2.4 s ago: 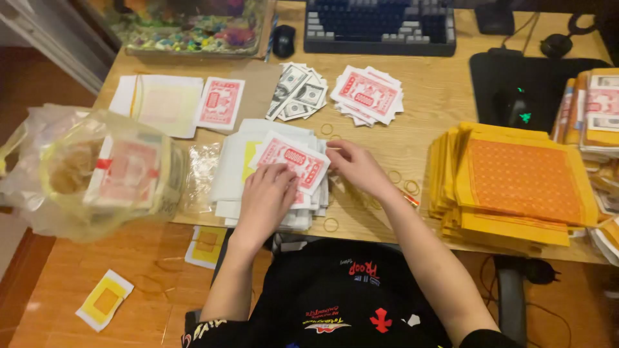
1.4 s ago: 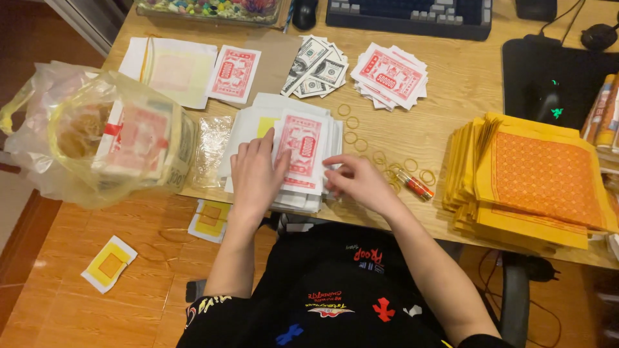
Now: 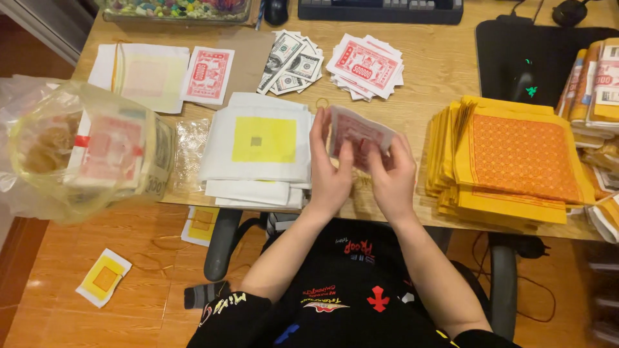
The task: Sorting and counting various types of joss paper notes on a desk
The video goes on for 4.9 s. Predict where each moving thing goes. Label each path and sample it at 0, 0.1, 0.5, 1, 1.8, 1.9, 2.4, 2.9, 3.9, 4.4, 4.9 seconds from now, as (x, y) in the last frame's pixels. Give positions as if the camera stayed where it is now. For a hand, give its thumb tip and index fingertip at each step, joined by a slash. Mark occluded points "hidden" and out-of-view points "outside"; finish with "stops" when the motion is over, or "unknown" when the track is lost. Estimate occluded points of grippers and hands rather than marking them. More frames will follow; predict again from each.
stack of red joss paper notes: (360, 138) (339, 139) (338, 173) (338, 174) (344, 180) (348, 187) (354, 200) (353, 200) (355, 186) (347, 182) (348, 187)
red lighter: (398, 177) (398, 177) (392, 174) (386, 171) (387, 163) (365, 185) (342, 196) (344, 196) (359, 198) (357, 192) hidden
left hand: (348, 144)/(319, 109) (331, 131)/(329, 110) (329, 143)/(365, 136) (328, 146)/(361, 137) (337, 147)/(371, 135) (341, 150)/(375, 137) (343, 156)/(373, 137) (359, 172)/(380, 159) (320, 150)/(366, 139) (343, 155)/(363, 134) (324, 159)/(343, 131)
right hand: (373, 146)/(373, 134) (342, 175)/(341, 145) (390, 182)/(391, 173) (384, 184)/(385, 165) (386, 175)/(388, 150) (369, 191)/(358, 172) (354, 193)/(345, 183) (350, 196)/(349, 182) (369, 200)/(358, 190) (358, 196)/(359, 180) (352, 197)/(349, 193)

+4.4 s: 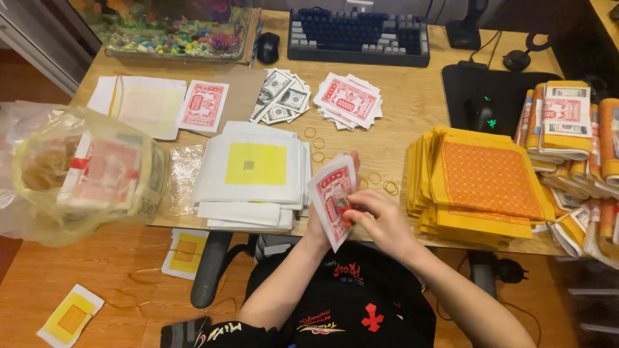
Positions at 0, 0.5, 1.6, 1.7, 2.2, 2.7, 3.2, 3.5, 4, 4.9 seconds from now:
stack of red joss paper notes: (335, 200) (336, 204) (337, 201) (339, 204) (333, 193) (344, 205) (345, 205) (345, 204) (345, 204) (355, 209)
red lighter: (344, 207) hidden (348, 207) (346, 206) (338, 200) (340, 216) (348, 220) (340, 227) (353, 213) (343, 208)
left hand: (330, 175)/(348, 157) (314, 178)/(330, 153) (316, 174)/(363, 167) (319, 177)/(363, 169) (306, 180)/(322, 152) (317, 172)/(364, 170) (321, 187)/(365, 178) (319, 183)/(356, 169) (313, 185)/(348, 166) (326, 168)/(379, 178)
right hand: (346, 211)/(346, 197) (340, 211)/(338, 208) (354, 210)/(343, 199) (352, 222)/(341, 215) (338, 209)/(341, 197) (353, 211)/(346, 204) (358, 220)/(347, 211) (353, 218)/(342, 216) (354, 221)/(353, 207) (345, 231)/(342, 218)

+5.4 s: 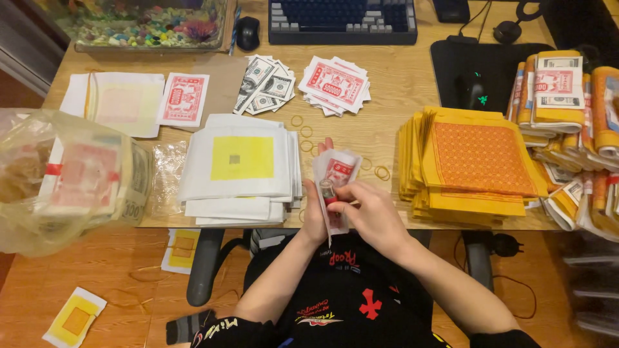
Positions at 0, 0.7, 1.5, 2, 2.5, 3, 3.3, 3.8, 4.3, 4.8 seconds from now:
stack of red joss paper notes: (337, 190) (333, 193) (332, 183) (353, 169) (320, 156) (369, 184) (382, 194) (380, 202) (383, 208) (383, 211)
red lighter: (330, 196) (320, 199) (328, 192) (345, 177) (365, 176) hidden hidden hidden hidden hidden
left hand: (304, 175)/(318, 144) (298, 169)/(348, 166) (312, 168)/(320, 144) (333, 169)/(336, 163) (301, 163)/(306, 170) (356, 184)/(359, 183) (347, 179)/(353, 172) (350, 182)/(348, 176) (356, 187)/(357, 183) (354, 185)/(349, 169)
right hand: (330, 204)/(334, 191) (330, 200)/(326, 194) (327, 204)/(333, 185) (346, 183)/(350, 170) (364, 184)/(366, 172) (370, 188)/(372, 177) (378, 191)/(381, 189) (381, 201)/(380, 197) (383, 207)/(383, 207) (380, 209)/(380, 211)

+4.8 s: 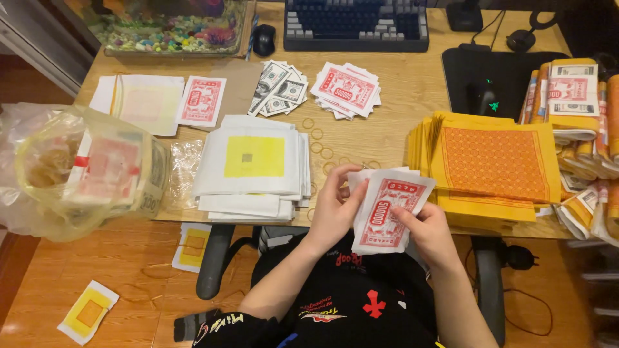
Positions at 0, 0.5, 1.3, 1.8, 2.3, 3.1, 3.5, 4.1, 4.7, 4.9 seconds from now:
left hand: (363, 184)/(358, 169) (373, 188)/(376, 183) (374, 191)/(377, 187) (366, 189)/(364, 182) (371, 191)/(377, 183) (372, 195)/(375, 188) (371, 190)/(372, 184) (366, 192)/(361, 186) (374, 200)/(376, 188) (373, 200)/(376, 191)

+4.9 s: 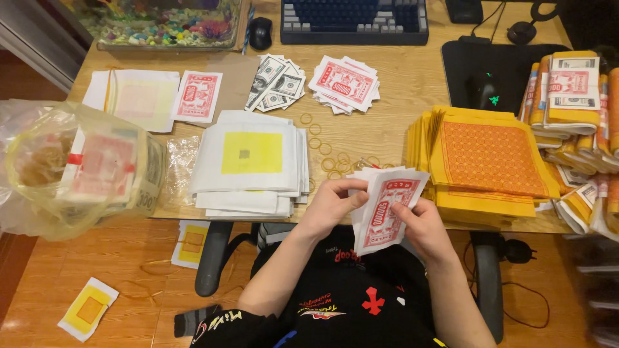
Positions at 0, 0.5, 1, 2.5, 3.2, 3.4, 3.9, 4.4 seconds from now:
stack of red joss paper notes: (388, 210) (388, 206) (384, 207) (384, 192) (395, 162) (395, 161) (360, 165) (359, 164)
thin batch of red joss paper notes: hidden hidden hidden (362, 194) (323, 163) (320, 165) (271, 149) (275, 145)
left hand: (372, 196)/(376, 187) (371, 188)/(369, 183) (369, 180)/(374, 189) (381, 194)/(371, 183) (313, 158)/(291, 138) (308, 155)/(286, 136) (261, 147)/(232, 132) (263, 148)/(252, 129)
right hand: (388, 200)/(385, 204) (388, 200)/(384, 204) (388, 195)/(383, 189) (377, 213)/(386, 192) (411, 167)/(415, 154) (409, 158)/(412, 146) (342, 196)/(344, 172) (291, 145)/(290, 123)

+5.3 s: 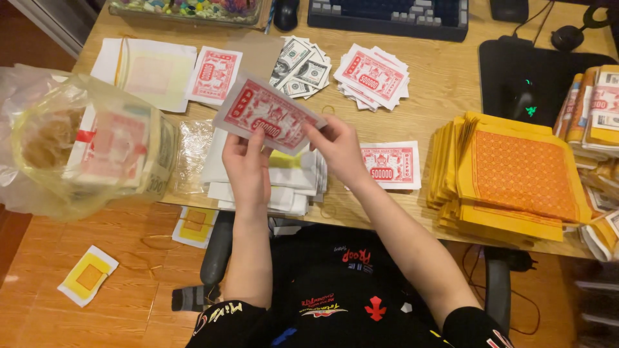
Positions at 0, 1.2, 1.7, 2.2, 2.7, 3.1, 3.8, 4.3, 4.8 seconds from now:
stack of red joss paper notes: (385, 165) (385, 165) (385, 165) (385, 165) (385, 165) (385, 165) (385, 165) (381, 166) (393, 152)
thin batch of red joss paper notes: (269, 116) (404, 59) (384, 64) (385, 64) (382, 68) (374, 70) (375, 77) stops
left hand: (263, 128)/(253, 115) (296, 139)/(301, 127) (303, 134)/(309, 126) (308, 138)/(315, 130) (315, 146)/(322, 138) (315, 146)/(322, 138) (317, 145)/(326, 139) (384, 207)/(378, 198) (359, 163)/(358, 155)
right hand: (305, 128)/(306, 119) (427, 39)/(429, 27) (404, 43)/(406, 38) (416, 60)/(427, 56) (408, 76)/(402, 70) (408, 74)/(402, 63) (352, 72)/(358, 56) (363, 86)/(370, 73) (406, 150)/(407, 152)

